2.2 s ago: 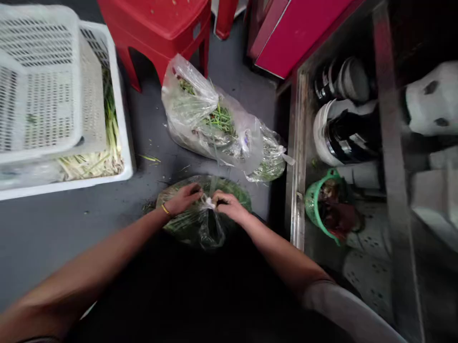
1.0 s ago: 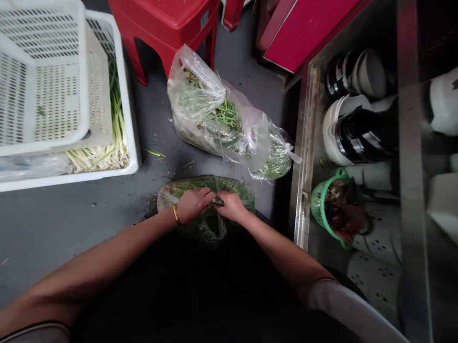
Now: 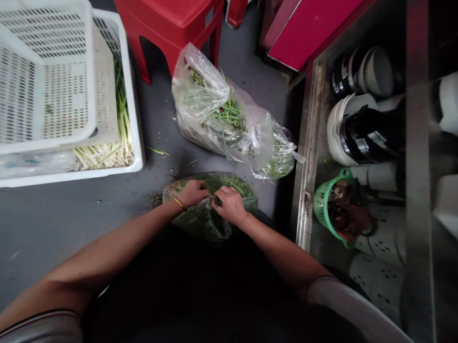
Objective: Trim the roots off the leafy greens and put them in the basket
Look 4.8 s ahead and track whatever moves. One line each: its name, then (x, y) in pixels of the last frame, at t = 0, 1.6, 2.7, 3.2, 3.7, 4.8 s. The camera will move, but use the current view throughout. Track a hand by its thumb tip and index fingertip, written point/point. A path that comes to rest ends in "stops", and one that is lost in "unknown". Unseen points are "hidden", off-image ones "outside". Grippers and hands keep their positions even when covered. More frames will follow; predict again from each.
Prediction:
clear plastic bag of leafy greens: (210, 205) (203, 181) (209, 195) (221, 194) (210, 181) (211, 189)
left hand: (207, 192)/(203, 197) (140, 184)/(157, 182) (177, 104)/(152, 147) (285, 166)/(276, 154) (202, 212)/(211, 194) (201, 225)/(192, 222)
right hand: (213, 199)/(214, 200) (250, 205)/(246, 197) (256, 264)/(261, 266) (196, 209)/(193, 204) unknown

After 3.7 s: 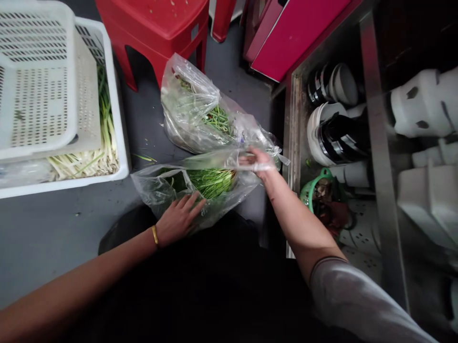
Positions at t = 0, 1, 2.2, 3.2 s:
clear plastic bag of leafy greens: (203, 187) (204, 194) (198, 192) (197, 198)
left hand: (195, 218)/(204, 200) (194, 232)/(185, 230) (177, 187)/(173, 186) (186, 194)/(185, 194)

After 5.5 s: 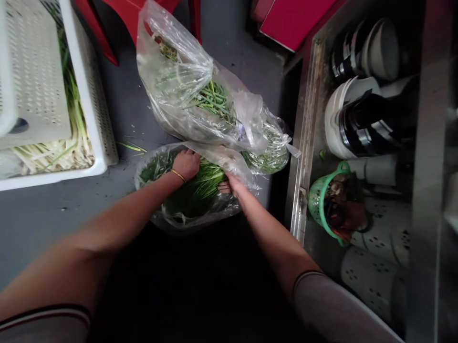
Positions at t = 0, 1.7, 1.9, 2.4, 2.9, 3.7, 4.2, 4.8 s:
clear plastic bag of leafy greens: (197, 184) (187, 187) (191, 187) (183, 185) (186, 185) (186, 185) (186, 185) (191, 184)
bunch of feathery greens with roots: hidden hidden (190, 188) (179, 186) (180, 176) (170, 172) (171, 178) (169, 177)
left hand: (201, 163)/(201, 160) (209, 171)/(211, 165) (206, 168)/(207, 171) (197, 175)/(197, 169) (190, 176)/(193, 170) (176, 172)/(181, 169) (181, 181)/(185, 172) (182, 179)/(182, 164)
right hand: (222, 172)/(218, 181) (207, 185)/(209, 175) (197, 188)/(198, 180) (202, 195)/(195, 192) (201, 179)/(202, 173) (187, 193)/(188, 192) (183, 187)/(182, 190) (201, 181)/(198, 177)

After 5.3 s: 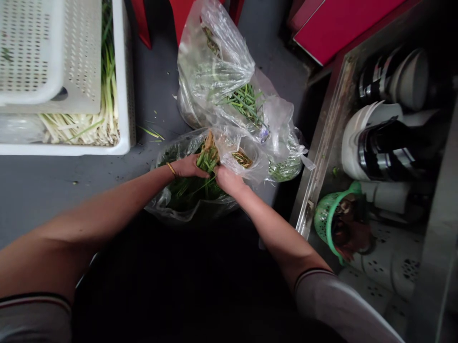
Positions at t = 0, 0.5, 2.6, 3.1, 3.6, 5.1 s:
clear plastic bag of leafy greens: (208, 176) (210, 179) (197, 183) (216, 239) stops
bunch of feathery greens with roots: (198, 171) (190, 164) hidden hidden hidden hidden
left hand: (210, 177)/(216, 166) (201, 171)/(203, 153) unknown
right hand: (216, 171)/(212, 170) (218, 185)/(212, 183) (192, 190)/(192, 181) unknown

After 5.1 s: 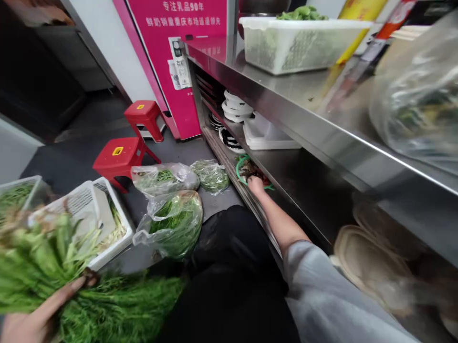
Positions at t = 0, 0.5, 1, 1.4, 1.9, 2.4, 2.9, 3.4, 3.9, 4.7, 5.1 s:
bunch of feathery greens with roots: hidden (118, 253) (55, 332) outside outside outside outside outside (71, 342) (81, 334) (82, 334)
black-handled scissors: hidden hidden (252, 197) (178, 313) (156, 314) (175, 280) (190, 266) (195, 260) (194, 286) (187, 283) (188, 286)

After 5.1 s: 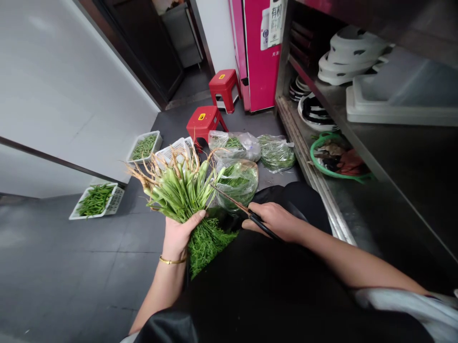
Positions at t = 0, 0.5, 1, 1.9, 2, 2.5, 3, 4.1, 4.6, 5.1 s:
bunch of feathery greens with roots: (188, 208) (190, 207) (186, 213) (190, 215) (191, 215) (192, 211) (194, 215) (198, 212) (199, 211) (198, 208)
black-handled scissors: (249, 213) (248, 212) (270, 205) (280, 211) (279, 210) (276, 212) (274, 218) (273, 220) (266, 205) (273, 213)
left hand: (204, 211)/(193, 197) (209, 212)/(196, 196) (202, 220)/(195, 212) (204, 222)/(196, 213) (205, 222)/(197, 209) (205, 218)/(198, 207) (209, 226)/(203, 219) (212, 222)/(206, 215) (214, 220)/(207, 211) (213, 219)/(209, 214)
right hand: (240, 224)/(255, 222) (240, 222)/(256, 221) (265, 211)/(275, 213) (275, 217)/(282, 215) (273, 219)/(281, 215) (271, 225)/(285, 220) (271, 232)/(279, 223) (267, 232)/(276, 226) (259, 216)/(271, 211) (266, 221)/(278, 224)

